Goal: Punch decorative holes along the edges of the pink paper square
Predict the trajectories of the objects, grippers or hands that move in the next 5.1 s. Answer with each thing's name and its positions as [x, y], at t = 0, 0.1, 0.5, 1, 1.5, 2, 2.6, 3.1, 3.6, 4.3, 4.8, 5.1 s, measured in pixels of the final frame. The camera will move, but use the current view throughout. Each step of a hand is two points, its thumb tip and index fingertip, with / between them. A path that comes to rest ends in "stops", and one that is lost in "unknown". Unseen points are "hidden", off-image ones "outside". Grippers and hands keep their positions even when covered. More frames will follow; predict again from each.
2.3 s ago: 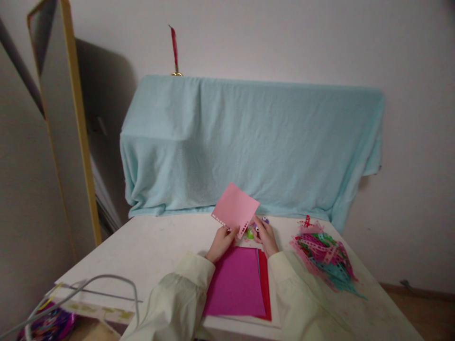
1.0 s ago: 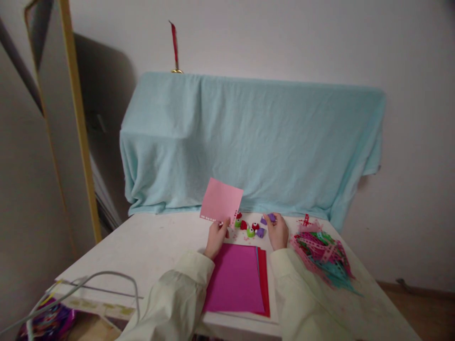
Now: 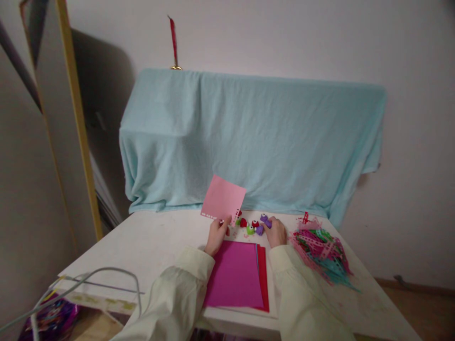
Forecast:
pink paper square: [224, 200] [224, 200] [222, 200] [222, 201] [221, 200] [223, 200] [225, 201] [231, 203] [235, 207] stops
green craft punch: [250, 230] [250, 230] [250, 230] [250, 230] [251, 227] [261, 210] [259, 213] [256, 218] [252, 222] stops
left hand: [230, 218]/[229, 233] [229, 218]/[229, 233] [230, 218]/[228, 233] [230, 218]/[229, 233] [230, 218]/[228, 234] [230, 218]/[229, 232] [231, 218]/[229, 233] [235, 221]/[232, 235] [238, 224]/[237, 236] stops
right hand: [264, 223]/[268, 222] [264, 223]/[268, 222] [266, 219]/[270, 220] [246, 231]/[250, 228] [246, 230]/[250, 228] [265, 212]/[264, 207] [259, 217]/[262, 209] [260, 213]/[256, 217] [255, 215]/[252, 220] stops

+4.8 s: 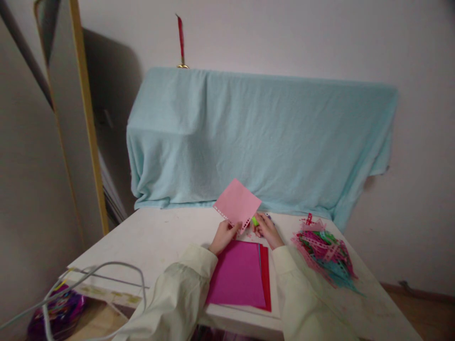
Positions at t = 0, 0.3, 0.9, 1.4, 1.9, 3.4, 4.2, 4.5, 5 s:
pink paper square: [237, 205] [237, 205] [237, 205] [237, 207] [237, 207] [241, 211] [245, 213] [248, 217] [243, 212]
left hand: [241, 222]/[239, 233] [241, 223]/[239, 234] [242, 224]/[240, 233] [243, 224]/[240, 236] [243, 225]/[241, 234] [243, 228]/[241, 238] [242, 227]/[241, 239] [243, 227]/[244, 237] [244, 228]/[245, 240]
right hand: [258, 216]/[254, 218] [257, 216]/[254, 218] [257, 216]/[254, 219] [255, 217]/[254, 220] [253, 219]/[252, 223] [253, 219]/[256, 230] stops

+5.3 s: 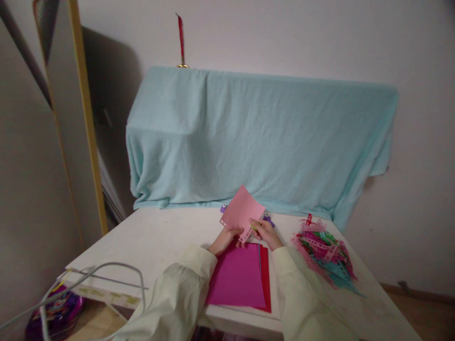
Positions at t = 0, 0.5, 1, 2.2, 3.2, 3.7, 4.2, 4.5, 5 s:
pink paper square: [242, 212] [241, 212] [242, 214] [242, 214] [242, 216] [241, 215] [241, 215] [242, 215] [230, 207]
green craft punch: [254, 226] [255, 225] [257, 224] [258, 223] [258, 224] [259, 223] [259, 223] stops
left hand: [244, 229]/[246, 243] [245, 229]/[247, 242] [245, 229]/[246, 241] [245, 231]/[246, 243] [245, 232]/[247, 243] [245, 232]/[246, 243] [245, 232]/[246, 243] [245, 232]/[246, 242] [236, 220]/[236, 233]
right hand: [252, 221]/[255, 232] [254, 219]/[255, 229] [255, 217]/[257, 227] [258, 216]/[259, 225] [255, 218]/[258, 227] [258, 216]/[259, 226] [259, 216]/[259, 225] [260, 215]/[259, 224] [263, 213]/[258, 220]

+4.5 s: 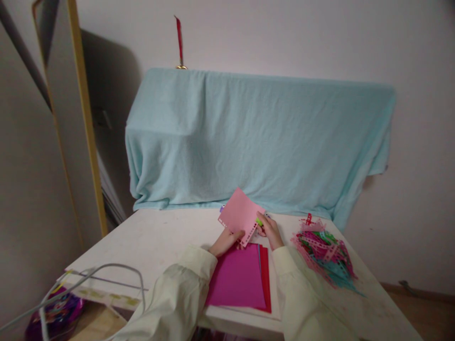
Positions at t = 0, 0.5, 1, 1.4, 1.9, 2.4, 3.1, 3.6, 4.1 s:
pink paper square: [241, 215] [230, 207] [227, 205] [228, 206] [229, 206] [231, 208] [235, 209] stops
green craft punch: [259, 223] [261, 220] [249, 226] [248, 231] stops
left hand: [244, 232]/[246, 243] [236, 221]/[236, 233] [231, 220]/[233, 229] [232, 220]/[234, 228] [233, 221]/[235, 229] [239, 223]/[239, 228] [240, 225]/[239, 231] [239, 226]/[239, 234] [239, 226]/[238, 235]
right hand: [259, 215]/[259, 224] [263, 213]/[258, 220] [245, 228]/[246, 228] [243, 232]/[244, 235] [243, 231]/[244, 234] [243, 230]/[245, 234] [243, 231]/[245, 236] [243, 232]/[244, 236] [241, 235]/[243, 238]

